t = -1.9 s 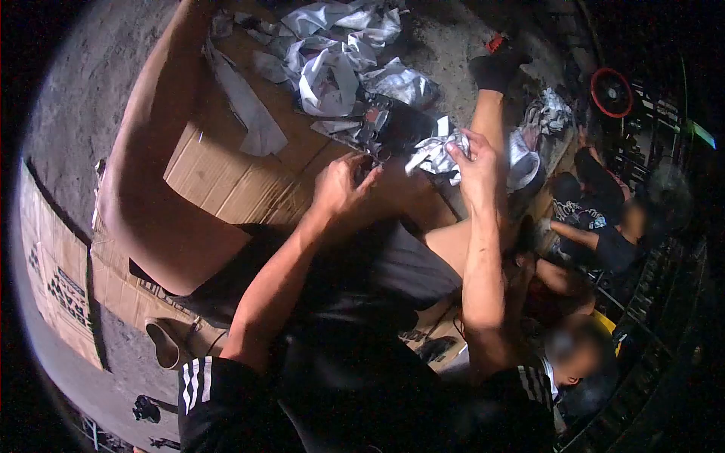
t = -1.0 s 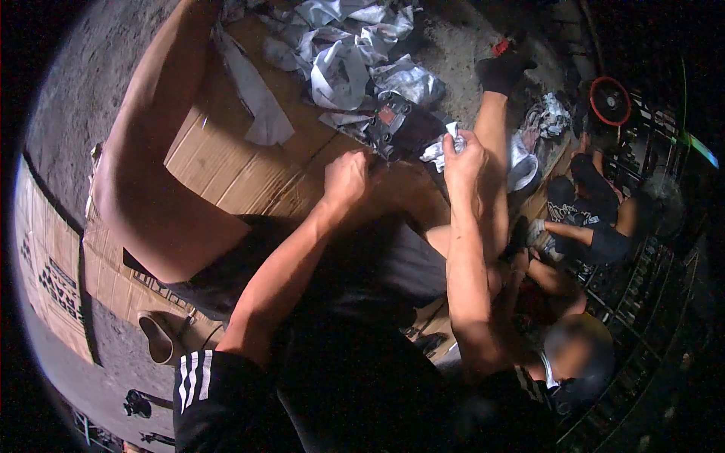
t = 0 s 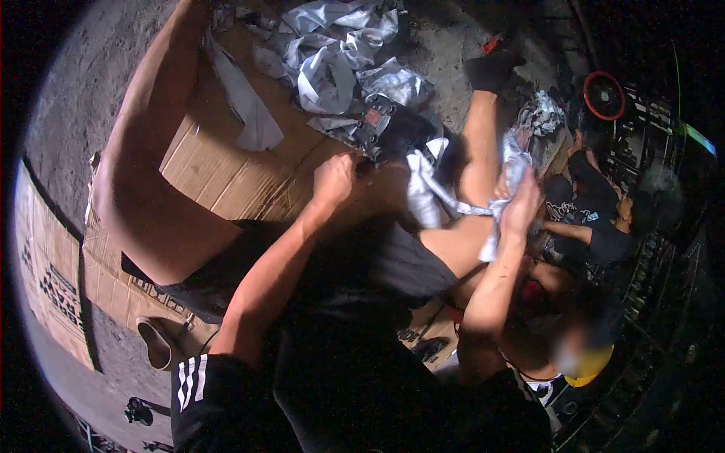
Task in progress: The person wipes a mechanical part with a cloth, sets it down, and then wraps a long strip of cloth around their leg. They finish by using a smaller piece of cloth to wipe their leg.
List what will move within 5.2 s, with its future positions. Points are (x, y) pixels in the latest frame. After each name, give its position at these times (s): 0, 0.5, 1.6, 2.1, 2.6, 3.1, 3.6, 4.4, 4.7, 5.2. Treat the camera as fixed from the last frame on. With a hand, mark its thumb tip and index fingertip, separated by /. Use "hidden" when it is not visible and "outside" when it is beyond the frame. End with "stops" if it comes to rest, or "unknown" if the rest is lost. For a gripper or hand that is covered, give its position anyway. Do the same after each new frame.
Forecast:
long white cloth strip: (470, 204) (439, 178) (413, 173) (421, 188) (412, 179) (423, 171) (431, 151) (448, 122) (440, 126) (421, 99)
left hand: (369, 172)/(362, 163) (369, 171)/(358, 166) (379, 172)/(358, 170) (373, 172)/(357, 170) (371, 172)/(358, 169) (371, 173)/(359, 168) (363, 167)/(356, 169) (355, 163)/(357, 166) stops
right hand: (528, 168)/(512, 164) (447, 140)/(453, 135) (423, 149)/(424, 147) (432, 158)/(435, 155) (421, 169)/(422, 167) (428, 145)/(432, 142) (432, 131)/(440, 129) (443, 103)/(449, 101) (435, 122)/(440, 114) (420, 107)/(423, 101)

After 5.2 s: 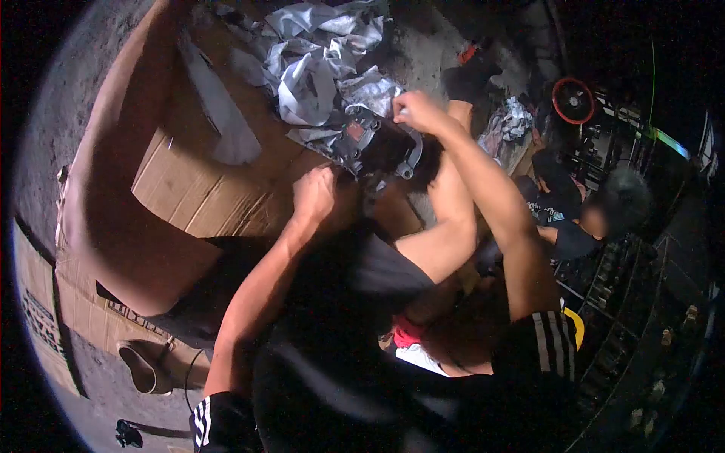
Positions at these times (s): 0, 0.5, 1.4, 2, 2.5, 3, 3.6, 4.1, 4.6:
dark metal mechanical part: (378, 147) (377, 148) (375, 147) (380, 111) (401, 46) stops
long white cloth strip: (400, 110) (418, 139) (402, 109) (543, 71) (556, 71) (534, 58) (471, 49) stops
bunch of white rags: (317, 68) (317, 68) (317, 68) (317, 68) (317, 68) (317, 68) (325, 118) (329, 90) (333, 94)
left hand: (330, 175)/(333, 174) (333, 176)/(334, 174) (328, 183)/(328, 178) (380, 135)/(374, 152) (310, 63)/(300, 65) (288, 30)/(288, 11) (351, 129)/(348, 122) (364, 125)/(361, 113) (389, 129)/(389, 133)
right hand: (398, 118)/(402, 112) (406, 128)/(407, 121) (403, 113)/(402, 109) (664, 98)/(665, 95) (679, 110)/(676, 94) (600, 47)/(606, 39) (392, 185)/(377, 167) (383, 130)/(373, 122) (425, 123)/(410, 114)

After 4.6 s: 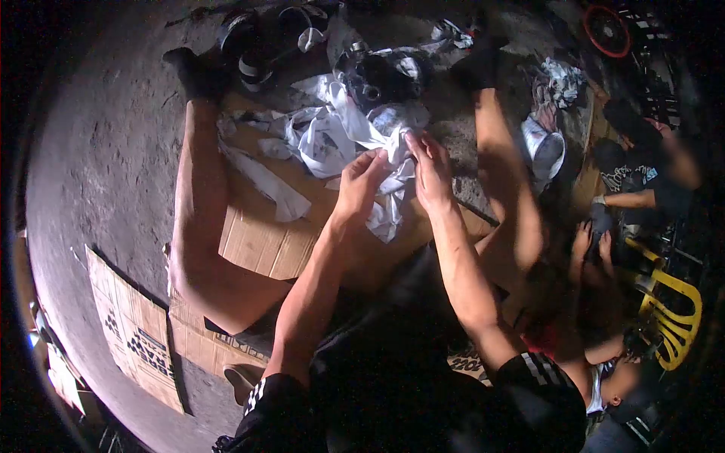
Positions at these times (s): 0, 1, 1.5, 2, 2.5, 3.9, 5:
dark metal mechanical part: (382, 77) (382, 77) (382, 77) (382, 77) (382, 77) (366, 103) (401, 121)
bunch of white rags: (357, 138) (344, 136) (352, 141) (345, 134) (345, 135) (324, 145) (334, 138)
left hand: (383, 155)/(391, 157) (364, 118)/(361, 99) (357, 116)/(362, 93) (377, 149)/(379, 135) (336, 178)/(336, 167) (342, 192)/(337, 190) (398, 148)/(370, 120)
right hand: (410, 135)/(400, 133) (375, 97)/(380, 94) (380, 102)/(376, 92) (411, 101)/(418, 98) (338, 133)/(334, 124) (365, 96)/(386, 95) (423, 91)/(434, 90)

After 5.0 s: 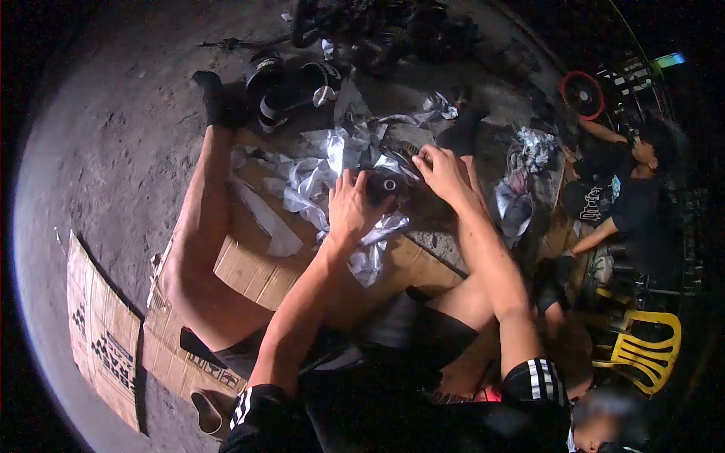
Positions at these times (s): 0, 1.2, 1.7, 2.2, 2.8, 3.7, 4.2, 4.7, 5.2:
dark metal mechanical part: (392, 179) (378, 199) (377, 276) (435, 65) hidden hidden hidden hidden hidden
long white cloth strip: (435, 109) (435, 109) (435, 109) (435, 109) (435, 109) (428, 274) (368, 291) hidden hidden
bunch of white rags: (334, 187) (334, 187) (334, 187) (334, 187) (334, 187) (334, 187) (334, 187) (322, 191) (347, 198)
left hand: (388, 200)/(368, 174) (349, 212)/(339, 225) (347, 309)/(335, 327) (407, 86)/(405, 102) (226, 282)/(236, 270) (366, 245)/(364, 208) (332, 277)/(334, 265) (300, 242)/(291, 218) (340, 213)/(330, 180)
right hand: (413, 155)/(422, 154) (393, 194)/(403, 182) (387, 279)/(399, 271) (449, 24)/(459, 27) (405, 110)/(422, 92) (471, 278)/(460, 282) (389, 257)/(393, 255) (329, 147)/(343, 130) (374, 191)/(373, 181)

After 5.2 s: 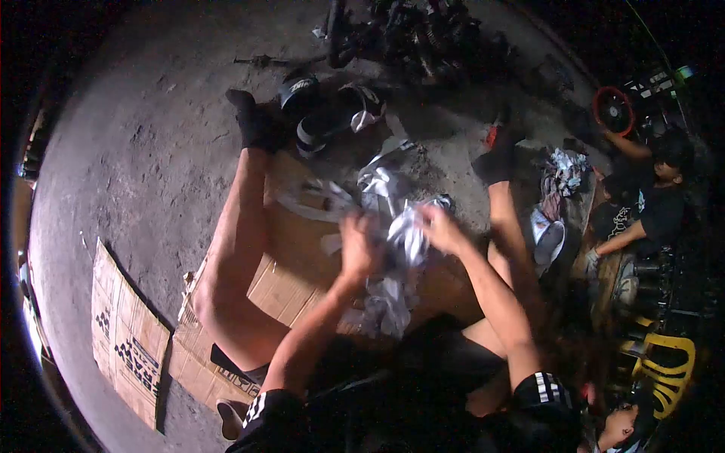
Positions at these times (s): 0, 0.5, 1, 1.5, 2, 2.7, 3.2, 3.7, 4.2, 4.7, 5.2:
bunch of white rags: (387, 232) (400, 227) (399, 241) (467, 190) (443, 192) (327, 253) (437, 284) (456, 216) (419, 233) (513, 216) (360, 294)
left hand: (379, 244)/(370, 211) (378, 282)/(358, 249) (384, 269)/(374, 246) (397, 234)/(397, 230) (339, 344)/(339, 329) (288, 342)/(289, 325) (297, 376)/(299, 357) (243, 357)/(231, 337) (165, 303)/(157, 286) (170, 297)/(160, 274) (231, 353)/(210, 327)
right hand: (413, 223)/(412, 212) (367, 152)/(373, 144) (396, 267)/(393, 228) (458, 203)/(469, 182) (455, 193)/(456, 175) (341, 262)/(344, 247) (508, 222)/(513, 192) (452, 244)/(465, 198) (415, 262)/(415, 243) (513, 215)/(521, 197) (303, 224)/(298, 197)

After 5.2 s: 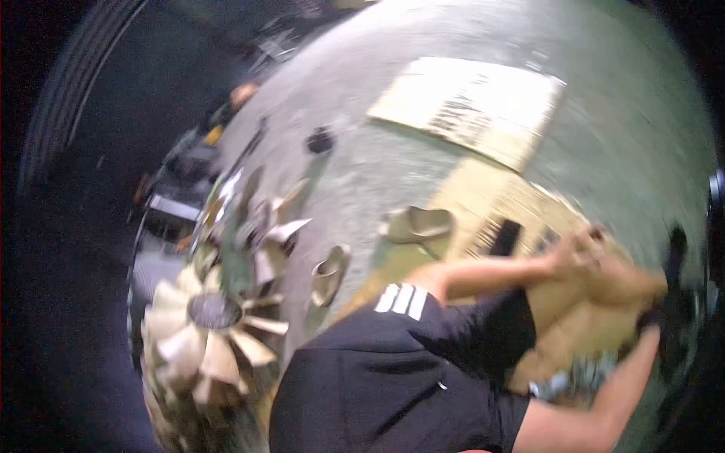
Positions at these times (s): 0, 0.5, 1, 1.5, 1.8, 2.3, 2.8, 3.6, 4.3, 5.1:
bunch of white rags: (572, 379) (573, 371) (574, 362) outside (650, 384) outside hidden outside stops
left hand: (601, 289)/(616, 269) (605, 261)/(608, 225) (593, 263)/(604, 237) (606, 253)/(608, 231) (604, 255)/(607, 231) (604, 253)/(610, 231) (601, 264)/(615, 247) (539, 179)/(555, 191) (573, 205)/(595, 169) (660, 385)/(667, 386)
right hand: (624, 326)/(640, 320) (651, 298)/(662, 293) (621, 354)/(629, 350) unknown

